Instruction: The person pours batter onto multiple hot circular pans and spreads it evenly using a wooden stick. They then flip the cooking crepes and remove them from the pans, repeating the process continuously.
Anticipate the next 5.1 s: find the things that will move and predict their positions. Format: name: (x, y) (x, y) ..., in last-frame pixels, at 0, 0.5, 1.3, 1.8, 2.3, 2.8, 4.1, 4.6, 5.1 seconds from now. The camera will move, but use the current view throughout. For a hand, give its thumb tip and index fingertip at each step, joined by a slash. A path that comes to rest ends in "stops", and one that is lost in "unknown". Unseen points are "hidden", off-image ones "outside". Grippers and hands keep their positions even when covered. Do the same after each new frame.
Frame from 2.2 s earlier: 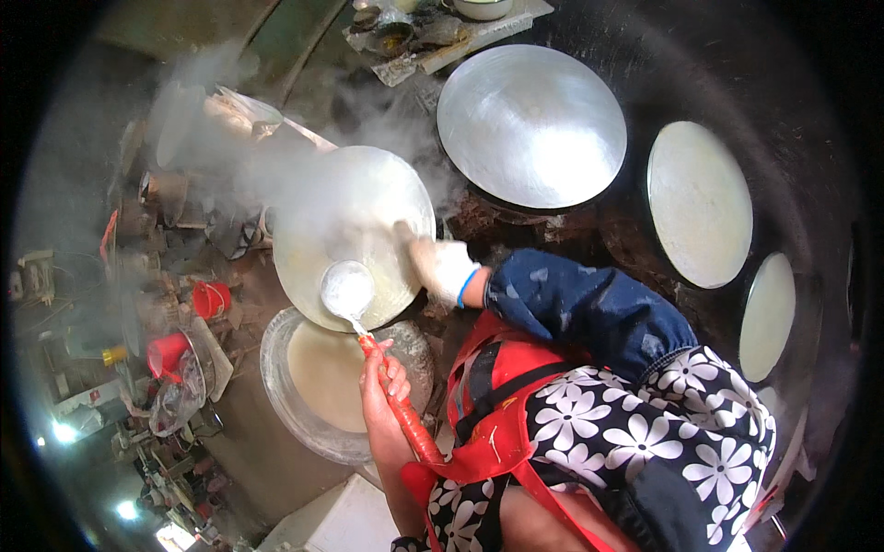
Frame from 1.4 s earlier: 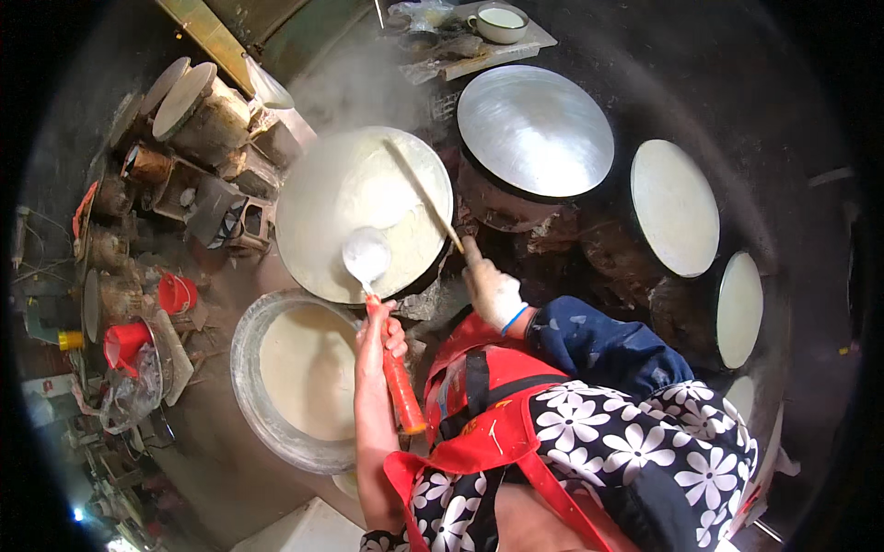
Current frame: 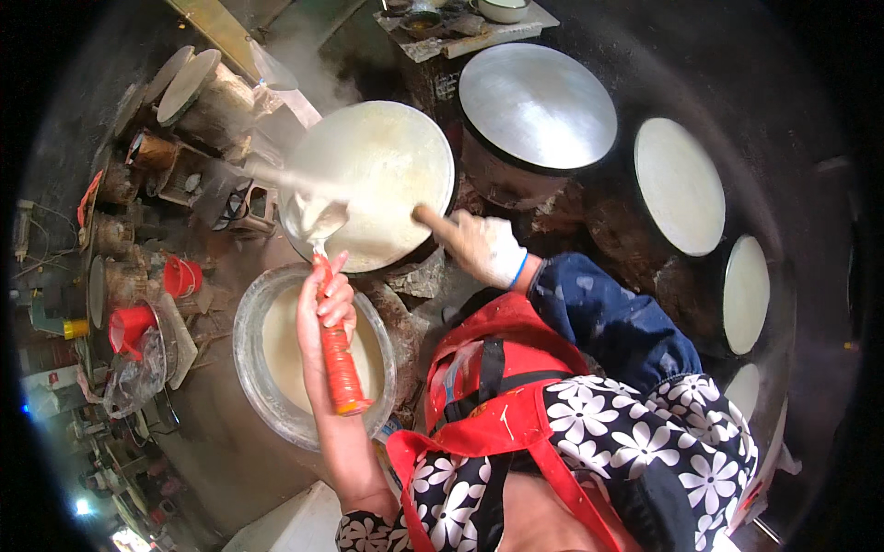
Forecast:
metal ladle with orange handle: (326, 283) (350, 175) (459, 132) (442, 121) (405, 142) (373, 152) (379, 285) (413, 281) (345, 154)
wooden spreading stick: (352, 196) (399, 234) (531, 154) (521, 148) (475, 141) (485, 138) (467, 195) (490, 211) (409, 160)
left hand: (316, 265)/(342, 252) (341, 152)/(395, 141) (478, 122)/(474, 126) (447, 125)/(445, 108) (414, 145)/(411, 124) (386, 159)/(379, 136) (378, 295)/(378, 258) (419, 296)/(421, 260) (362, 158)/(358, 136)
right hand: (449, 239)/(426, 205) (458, 277)/(443, 243) (516, 229)/(536, 207) (512, 222)/(531, 201) (472, 215)/(489, 188) (509, 196)/(512, 171) (543, 222)/(525, 196) (578, 241)/(550, 217) (446, 230)/(449, 194)

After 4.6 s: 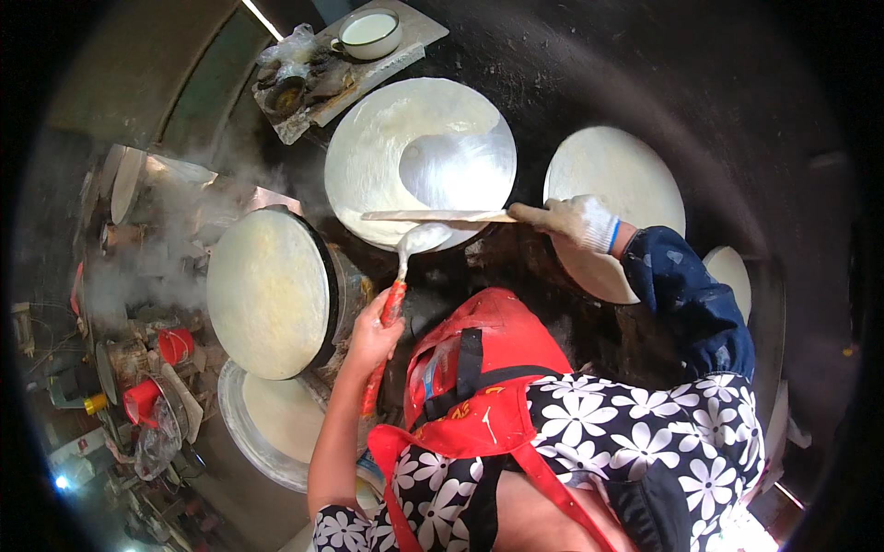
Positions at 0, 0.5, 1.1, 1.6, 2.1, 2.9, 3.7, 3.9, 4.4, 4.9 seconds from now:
metal ladle with orange handle: (391, 306) (284, 207) (318, 230) (328, 203) (342, 177) (357, 176) (374, 207) (380, 203) (362, 160) (349, 195)
wooden spreading stick: (449, 215) (358, 187) (407, 167) (445, 145) (451, 146) (458, 70) (475, 82) (431, 116) (429, 125) (419, 133)
left hand: (401, 320)/(394, 283) (300, 206)/(293, 184) (319, 223)/(335, 215) (329, 192)/(346, 193) (344, 166)/(358, 173) (359, 163)/(373, 167) (378, 191)/(393, 196) (385, 187)/(399, 192) (369, 138)/(365, 150) (359, 176)/(355, 188)
right hand: (547, 220)/(512, 204) (412, 246)/(406, 208) (462, 221)/(460, 185) (502, 197)/(497, 167) (524, 191)/(513, 166) (489, 134)/(489, 108) (495, 145)/(497, 121) (476, 169)/(471, 141) (459, 172)/(459, 142) (483, 191)/(471, 157)

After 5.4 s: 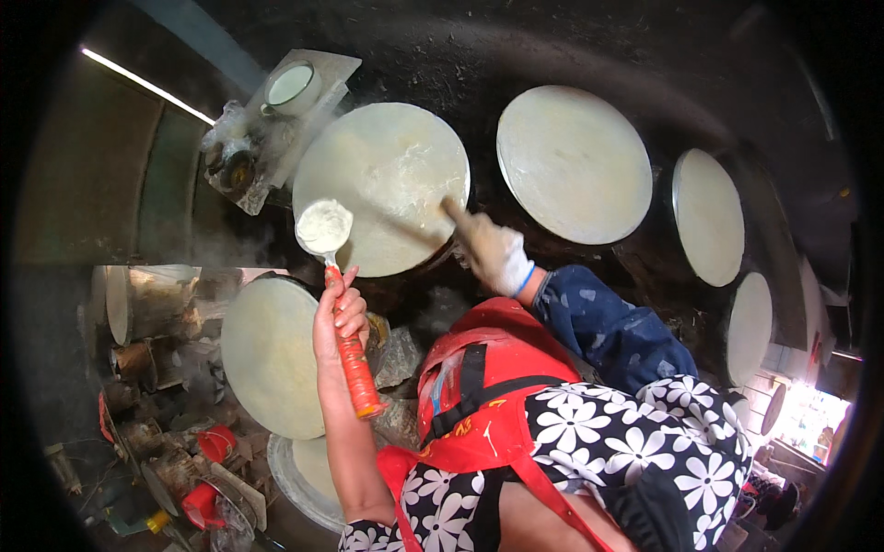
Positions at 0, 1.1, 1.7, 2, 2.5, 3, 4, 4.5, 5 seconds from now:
metal ladle with orange handle: (337, 293) (357, 286) (423, 182) (410, 182) (393, 204) (347, 181) (583, 243) (569, 223) (528, 176)
wooden spreading stick: (435, 192) (435, 159) (517, 169) (460, 177) (437, 187) (406, 213) (715, 213) (726, 157) (782, 164)
large thin round crepe: (709, 217) (709, 217) (709, 217) (709, 217) (709, 217) (709, 217) (709, 217) (710, 161) (734, 132)
left hand: (334, 281)/(354, 266) (354, 276)/(389, 268) (426, 161)/(443, 166) (415, 164)/(424, 168) (384, 182)/(404, 185) (346, 161)/(387, 159) (570, 219)/(609, 235) (553, 204)/(598, 210) (523, 161)/(560, 175)
right hand: (465, 238)/(457, 199) (481, 257)/(489, 221) (522, 248)/(538, 223) (479, 251)/(490, 222) (446, 263)/(460, 230) (453, 264)/(447, 226) (678, 239)/(692, 244) (694, 189)/(715, 185) (753, 176)/(771, 180)

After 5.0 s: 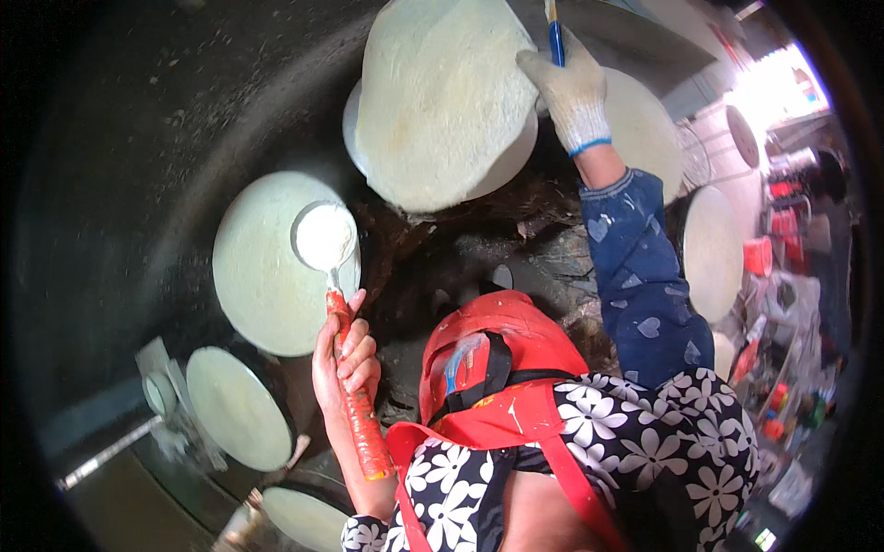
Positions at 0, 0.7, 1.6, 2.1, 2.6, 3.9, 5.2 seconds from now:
metal ladle with orange handle: (341, 320) (462, 378) (547, 368) (463, 483) outside (440, 525) outside
wooden spreading stick: (551, 14) (786, 421) (695, 325) (633, 262) (339, 474) outside outside
large thin round crepe: (442, 99) (715, 432) (725, 512) stops
left hand: (329, 314)/(360, 288) (446, 371)/(498, 363) (538, 358)/(574, 357) (458, 500)/(486, 457) outside (425, 530)/(428, 523) outside
right hand: (529, 65)/(555, 38) (760, 444)/(781, 434) (661, 379)/(682, 379) (632, 349)/(654, 321) (450, 483)/(422, 458) outside/(445, 544) outside

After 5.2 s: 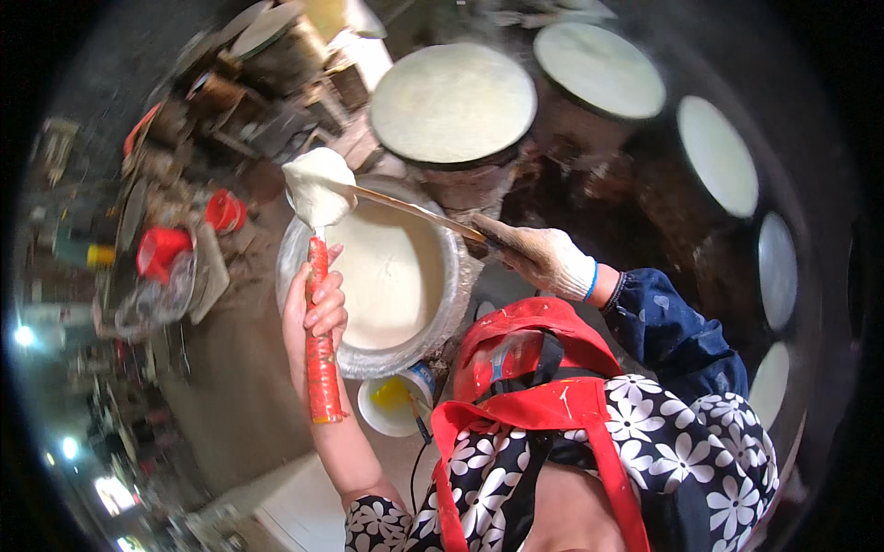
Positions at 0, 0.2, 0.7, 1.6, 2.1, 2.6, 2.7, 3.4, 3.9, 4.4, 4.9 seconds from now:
metal ladle with orange handle: (319, 269) (380, 205) (537, 163) (665, 171) (648, 186) (627, 176) (631, 179) (583, 151) (567, 128) (556, 158) (521, 191)
wooden spreading stick: (407, 208) (501, 173) (627, 172) (665, 264) (665, 259) (664, 271) (663, 257) (649, 196) (643, 188) (629, 202) (615, 179)
left hand: (304, 260)/(335, 242) (372, 203)/(404, 193) (522, 150)/(566, 172) (678, 171)/(678, 180) (654, 197)/(649, 189) (628, 183)/(639, 166) (631, 187)/(643, 170) (579, 158)/(592, 140) (568, 141)/(575, 121) (547, 165)/(565, 138) (515, 204)/(530, 173)
right hand: (510, 257)/(482, 215) (574, 250)/(565, 207) (656, 272)/(666, 240) (619, 320)/(646, 312) (609, 285)/(632, 289) (608, 293)/(630, 295) (609, 283)/(631, 284) (608, 246)/(625, 239) (623, 255)/(637, 241) (613, 278)/(624, 258) (639, 258)/(638, 234)

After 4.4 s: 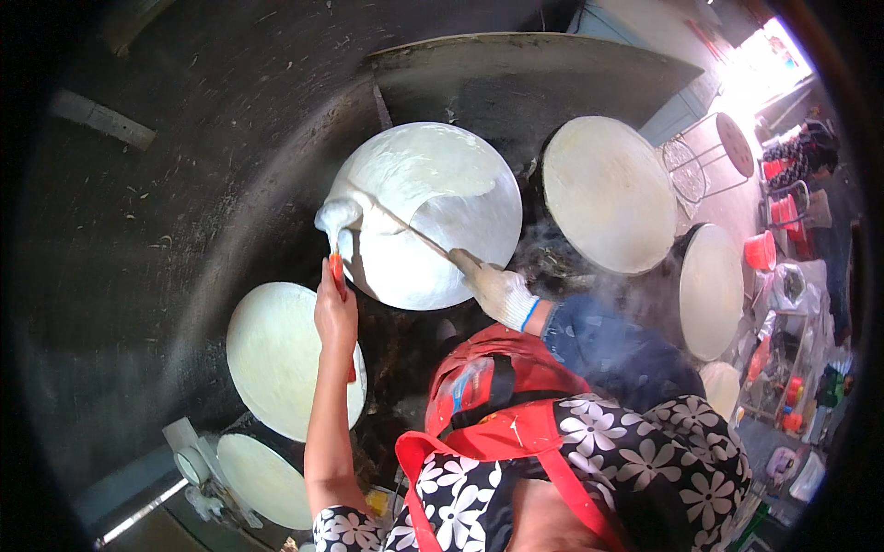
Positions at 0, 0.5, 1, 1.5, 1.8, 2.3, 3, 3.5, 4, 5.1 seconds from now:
metal ladle with orange handle: (338, 279) (357, 341) (408, 365) (378, 346) (323, 394) (352, 419) (388, 369) (411, 347) (416, 335) (390, 296)
wooden spreading stick: (405, 224) (377, 229) (394, 243) (404, 235) (404, 299) (423, 301) (484, 280) (504, 167) (501, 183) (429, 238)
left hand: (342, 290)/(321, 260) (367, 352)/(344, 324) (423, 377)/(401, 346) (400, 357)/(374, 328) (343, 400)/(329, 371) (358, 423)/(362, 398) (392, 364)/(400, 350) (419, 339)/(424, 327) (421, 341)/(426, 328) (390, 275)/(398, 279)
right hand: (472, 281)/(458, 255) (466, 236)/(443, 220) (484, 235)/(455, 222) (475, 298)/(464, 265) (443, 344)/(441, 313) (474, 348)/(475, 318) (542, 330)/(538, 301) (533, 252)/(540, 220) (513, 269)/(520, 237) (482, 305)/(482, 276)

